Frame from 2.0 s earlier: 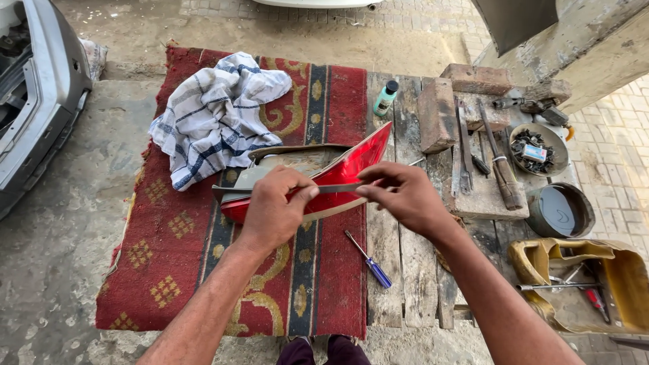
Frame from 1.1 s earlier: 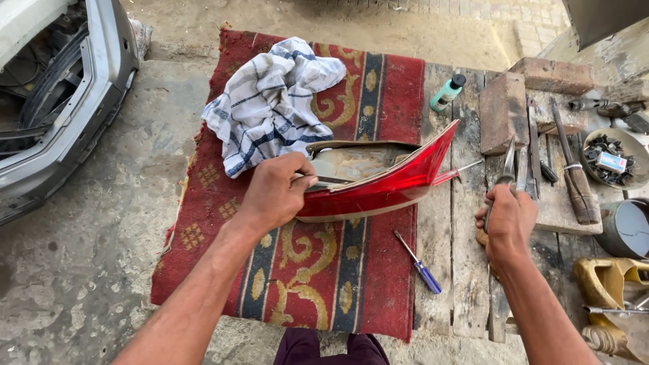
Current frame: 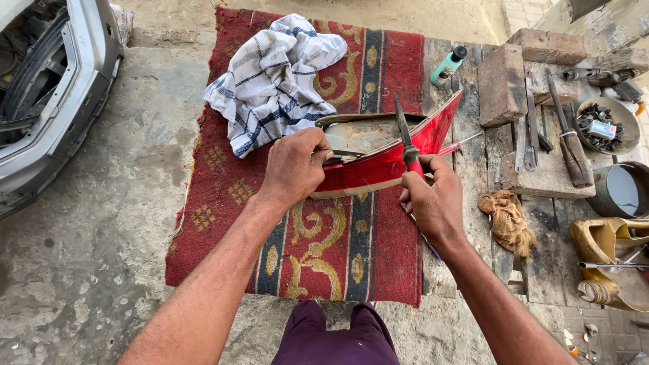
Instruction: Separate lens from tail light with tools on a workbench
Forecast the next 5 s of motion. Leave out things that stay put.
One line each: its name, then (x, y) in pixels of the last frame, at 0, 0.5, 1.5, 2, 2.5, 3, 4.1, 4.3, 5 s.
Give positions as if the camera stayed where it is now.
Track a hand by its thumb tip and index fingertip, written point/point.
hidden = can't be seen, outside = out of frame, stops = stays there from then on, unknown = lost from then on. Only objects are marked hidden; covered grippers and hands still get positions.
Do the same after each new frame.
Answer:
red-handled needle-nose pliers: (411, 152) (395, 161) (400, 164) (390, 171) (388, 167) (378, 173) (377, 169) (373, 174) (385, 161)
right hand: (405, 181)/(403, 163) (396, 181)/(402, 145) (397, 180)/(406, 149) (389, 187)/(395, 158) (390, 184)/(395, 156) (380, 194)/(377, 152) (381, 188)/(380, 149) (379, 192)/(376, 154) (389, 180)/(389, 142)

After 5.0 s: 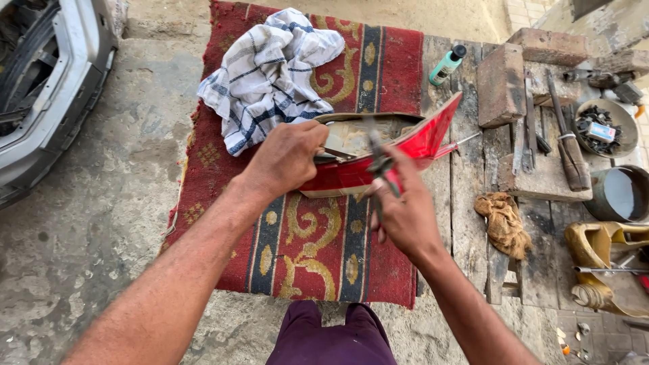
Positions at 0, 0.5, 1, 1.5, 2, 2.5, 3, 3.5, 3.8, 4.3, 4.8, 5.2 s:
red tail light assembly: (367, 155) (367, 155) (367, 155) (367, 155) (367, 155) (367, 155) (373, 155) (359, 154) (359, 151) (356, 150) (355, 151) (360, 152)
flat metal blade strip: (338, 154) (335, 156) (335, 154) (327, 153) (420, 198) (424, 201) (416, 202) stops
red-handled needle-nose pliers: (380, 164) (396, 161) (374, 175) (442, 166) (459, 229) stops
blue-handled screwdriver: (436, 249) (436, 249) (436, 249) (436, 249) (436, 249) (469, 228) (427, 167) (255, 141) (281, 131) (279, 131) (221, 123) (285, 144)
left hand: (314, 147)/(320, 155) (308, 150)/(317, 157) (304, 146)/(316, 154) (309, 155)/(307, 156) (412, 197)/(411, 197) (407, 211)/(398, 197) (342, 179)/(332, 152) (342, 169)/(320, 158) stops
right hand: (384, 183)/(385, 145) (394, 175)/(406, 137) (372, 192)/(369, 151) (433, 182)/(456, 149) (459, 237)/(464, 223) (422, 248)/(429, 242) (398, 171)/(392, 155) (376, 168)/(368, 161) (374, 162)/(371, 161) (374, 146)/(375, 152) (371, 151)/(360, 163) (379, 162)/(370, 161)

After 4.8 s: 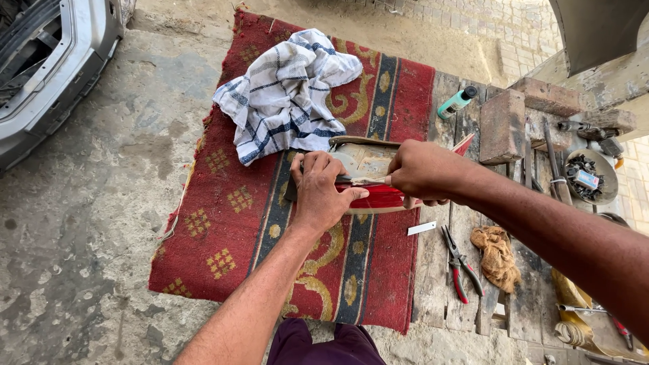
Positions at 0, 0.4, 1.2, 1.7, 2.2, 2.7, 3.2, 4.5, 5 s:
red tail light assembly: (372, 175) (378, 177) (380, 190) (379, 193) (379, 185) (380, 186) (380, 186) (381, 187) (382, 192)
blue-handled screwdriver: (387, 180) (402, 189) (365, 172) (353, 171) (382, 159) (377, 157) (383, 154) (387, 162) (371, 173)
right hand: (401, 181)/(385, 190) (404, 191)/(393, 188) (359, 179)/(365, 180) (353, 189)/(362, 177) (361, 169)/(360, 169) (359, 178)/(359, 173) (356, 182)/(360, 175) (364, 172)/(354, 167) (357, 184)/(363, 188)

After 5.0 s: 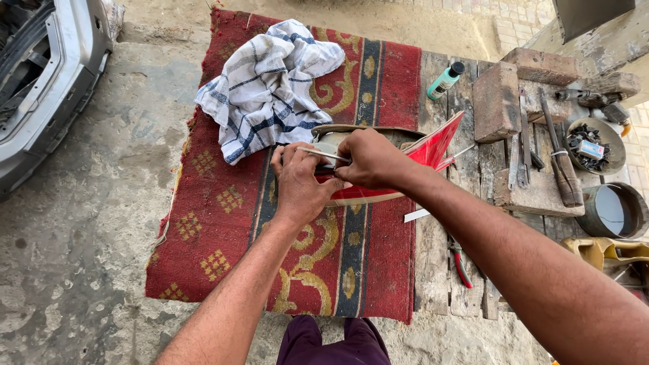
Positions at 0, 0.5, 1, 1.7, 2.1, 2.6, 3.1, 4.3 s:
blue-handled screwdriver: (340, 158) (350, 138) (346, 153) (344, 144) (351, 141) (344, 135) (349, 139) (346, 156)
right hand: (341, 173)/(347, 177) (344, 159)/(356, 159) (332, 170)/(333, 165) (335, 167)/(335, 164) (337, 166)/(337, 164) (339, 169)/(345, 163) (337, 168)/(335, 163) (343, 168)/(355, 159)

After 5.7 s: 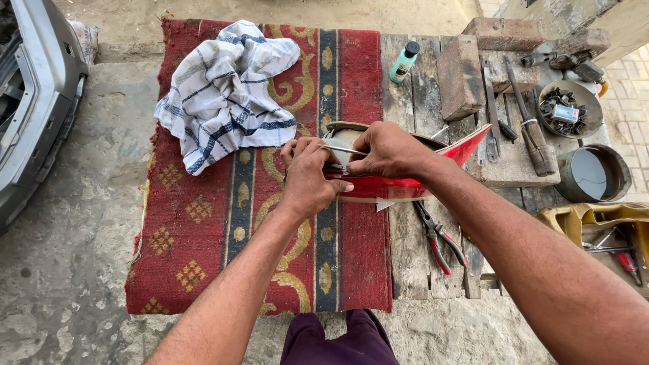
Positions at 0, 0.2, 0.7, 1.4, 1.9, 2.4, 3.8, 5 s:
red tail light assembly: (383, 180) (382, 178) (373, 168) (375, 167) stops
blue-handled screwdriver: (362, 153) (366, 147) (395, 164) (395, 173) (398, 174) (384, 163) (390, 160) (393, 157)
left hand: (354, 190)/(337, 168) (354, 186)/(337, 165) (353, 186)/(336, 165) (352, 181)/(336, 163) (354, 180)/(337, 161) (360, 175)/(358, 158) (363, 173)/(356, 157) (366, 170)/(359, 154)
right hand: (349, 169)/(349, 165) (352, 158)/(350, 157) (399, 171)/(383, 163) (392, 180)/(383, 174) (394, 181)/(386, 178) (395, 175)/(380, 172) (400, 163)/(379, 166) (399, 160)/(380, 159)

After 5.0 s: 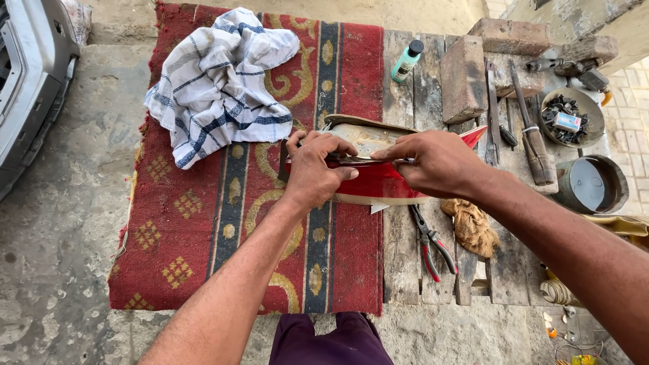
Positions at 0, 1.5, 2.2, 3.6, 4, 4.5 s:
blue-handled screwdriver: (390, 160) (370, 162) (376, 163) (370, 163) (364, 164) (365, 162)
left hand: (362, 172)/(355, 155) (361, 176)/(344, 164) (358, 173)/(348, 153) stops
right hand: (397, 164)/(376, 161) (395, 152)/(379, 171) (397, 164)/(373, 168) (399, 177)/(379, 176) (384, 176)/(372, 176) (388, 167)/(362, 173)

